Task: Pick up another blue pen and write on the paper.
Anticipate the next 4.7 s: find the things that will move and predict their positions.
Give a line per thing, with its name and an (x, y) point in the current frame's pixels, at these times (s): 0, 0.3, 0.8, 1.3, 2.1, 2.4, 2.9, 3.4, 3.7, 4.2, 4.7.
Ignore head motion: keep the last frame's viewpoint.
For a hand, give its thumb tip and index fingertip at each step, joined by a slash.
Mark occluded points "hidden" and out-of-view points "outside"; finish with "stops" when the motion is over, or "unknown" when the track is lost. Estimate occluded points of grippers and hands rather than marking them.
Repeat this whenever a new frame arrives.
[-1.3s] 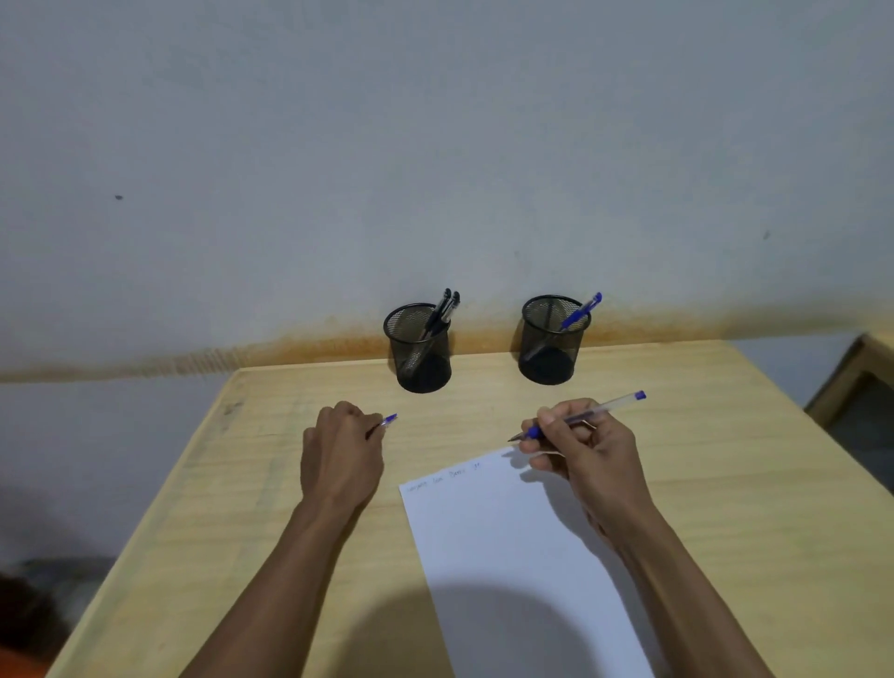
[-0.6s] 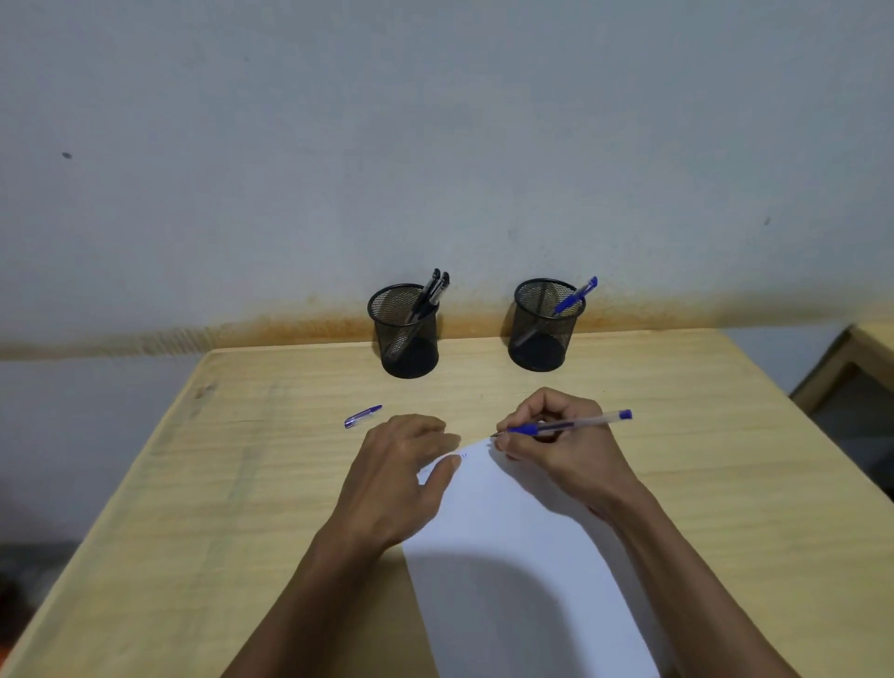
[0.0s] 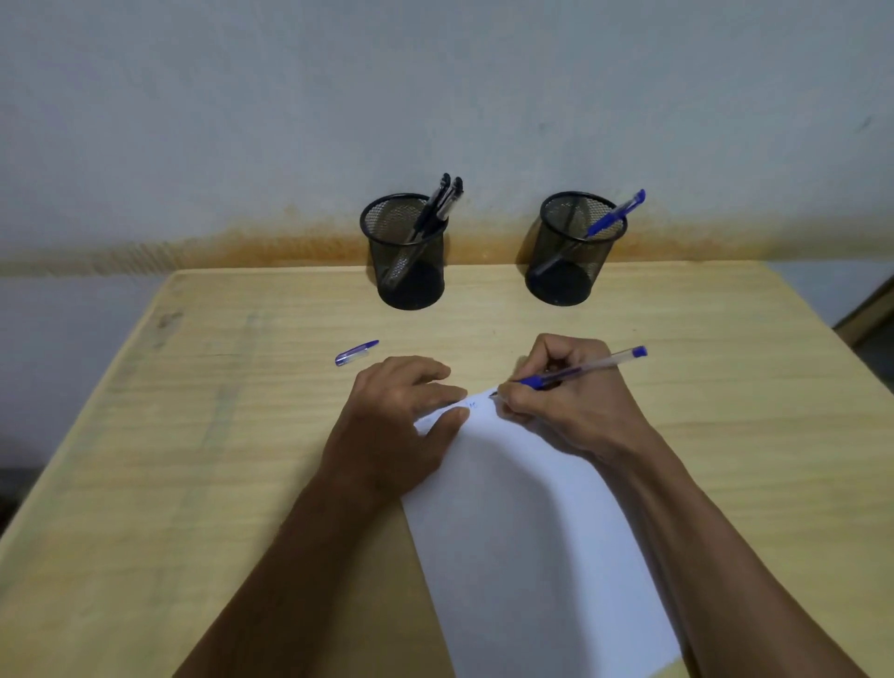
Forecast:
blue pen with clear barrel: (570, 372) (566, 375) (558, 377) (564, 373) (569, 374) (569, 375) (579, 372) (582, 368) (582, 368) (641, 350) (646, 407)
left hand: (456, 406)/(453, 395) (460, 406)/(457, 395) (459, 405)/(458, 397) (460, 406)/(459, 397) (459, 407)/(458, 396) (459, 406)/(458, 396) (461, 408)/(460, 397) (460, 409)/(459, 397) (460, 407)/(459, 397) (432, 379)/(431, 357) (355, 355)/(358, 365)
right hand: (501, 393)/(520, 389) (498, 394)/(518, 392) (496, 400)/(519, 398) (504, 399)/(524, 395) (507, 399)/(531, 395) (508, 397)/(532, 395) (515, 394)/(539, 394) (517, 390)/(543, 390) (517, 389)/(541, 390) (565, 339)/(589, 344) (556, 404)/(574, 399)

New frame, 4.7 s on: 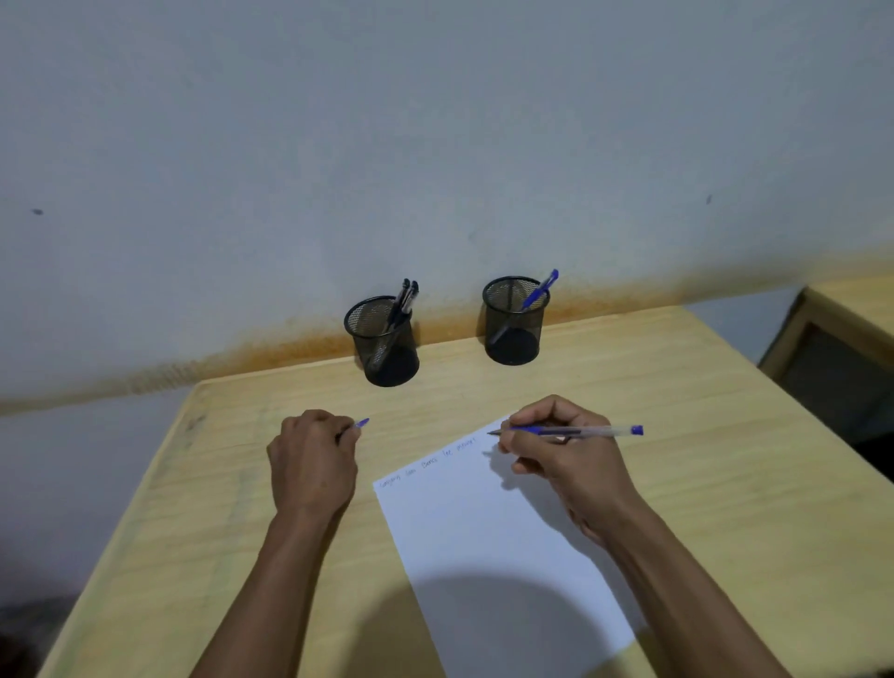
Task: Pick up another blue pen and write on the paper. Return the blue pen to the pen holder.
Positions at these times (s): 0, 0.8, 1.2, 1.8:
blue pen with clear barrel: (567, 432) (512, 447) (508, 418) (496, 443)
blue pen cap: (355, 426) (400, 501) (428, 471) (462, 435)
left hand: (348, 429)/(352, 437) (405, 485)/(425, 475) (429, 455)/(448, 456) (462, 403)/(460, 430)
right hand: (502, 441)/(513, 434) (435, 463)/(450, 472) (445, 434)/(448, 449) (479, 424)/(474, 411)

